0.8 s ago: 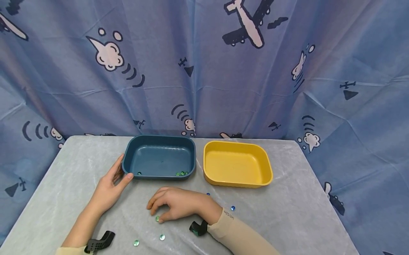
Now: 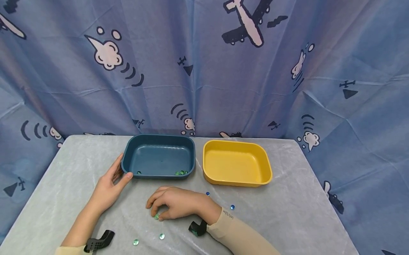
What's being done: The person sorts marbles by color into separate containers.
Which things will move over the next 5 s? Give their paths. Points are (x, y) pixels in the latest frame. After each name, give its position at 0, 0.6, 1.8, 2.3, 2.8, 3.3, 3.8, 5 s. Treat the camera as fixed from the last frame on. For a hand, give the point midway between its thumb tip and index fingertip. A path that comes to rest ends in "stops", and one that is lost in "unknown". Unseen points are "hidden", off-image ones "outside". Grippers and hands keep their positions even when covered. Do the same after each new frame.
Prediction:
green glass marble: (157, 217) (155, 216) (150, 206) (151, 196) (159, 179) (168, 165) (177, 154) (184, 150)
right hand: (163, 218) (162, 218) (156, 207) (155, 197) (162, 180) (172, 166) (181, 156) (187, 151)

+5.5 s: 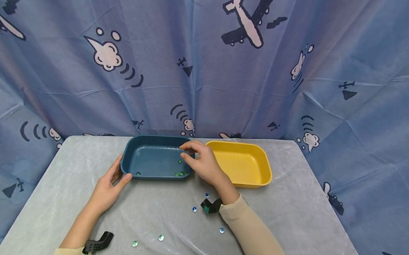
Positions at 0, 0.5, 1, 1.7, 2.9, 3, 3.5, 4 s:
right hand: (186, 152) (184, 156) (176, 171) (157, 201) (165, 237) (166, 237) (167, 240) (164, 235)

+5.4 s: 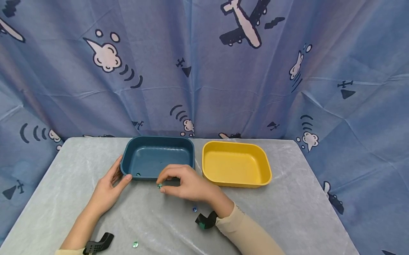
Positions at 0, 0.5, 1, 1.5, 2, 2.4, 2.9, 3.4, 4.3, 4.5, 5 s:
green glass marble: (160, 186) (168, 169) (175, 159) (180, 156) (183, 170) stops
right hand: (166, 188) (173, 171) (181, 160) (186, 156) (186, 156) (186, 157) (182, 159) (172, 168) (148, 196) (142, 205) (133, 226)

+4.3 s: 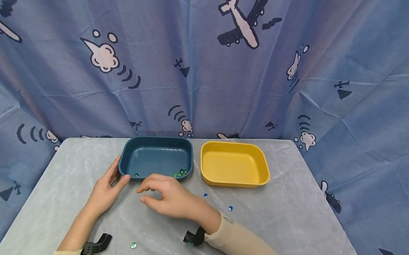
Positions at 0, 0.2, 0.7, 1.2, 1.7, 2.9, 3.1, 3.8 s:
right hand: (146, 196) (141, 206) (131, 226) (127, 240) (130, 243) (138, 248) (137, 247) (135, 245)

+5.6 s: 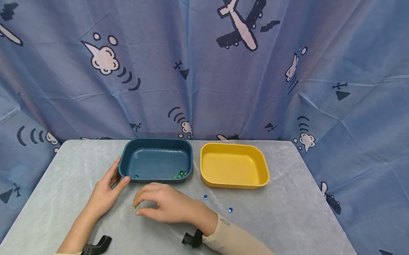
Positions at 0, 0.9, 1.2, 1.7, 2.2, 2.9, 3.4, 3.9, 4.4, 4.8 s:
green glass marble: (137, 208) (157, 176) (167, 165) (179, 155) (182, 153) (185, 170) stops
left hand: (132, 167) (132, 167) (132, 167) (132, 167) (132, 167) (132, 167) (133, 167) (125, 165) (187, 206) (205, 208)
right hand: (142, 211) (162, 178) (172, 168) (184, 157) (187, 155) (188, 155) (188, 157) (228, 149) (262, 157) (261, 163)

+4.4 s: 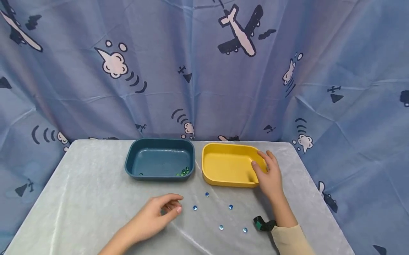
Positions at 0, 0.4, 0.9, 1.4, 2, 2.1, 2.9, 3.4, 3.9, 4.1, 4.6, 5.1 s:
blue glass marble: (195, 208) (195, 208) (195, 208) (195, 208) (195, 207) (195, 207) (205, 204) (219, 196) (225, 176) (225, 170) (224, 163) (222, 162)
left hand: (189, 201) (207, 204) (207, 204) (206, 207) (204, 209) (204, 209) (214, 206) (228, 197) (233, 178) (233, 173) (233, 165) (231, 164)

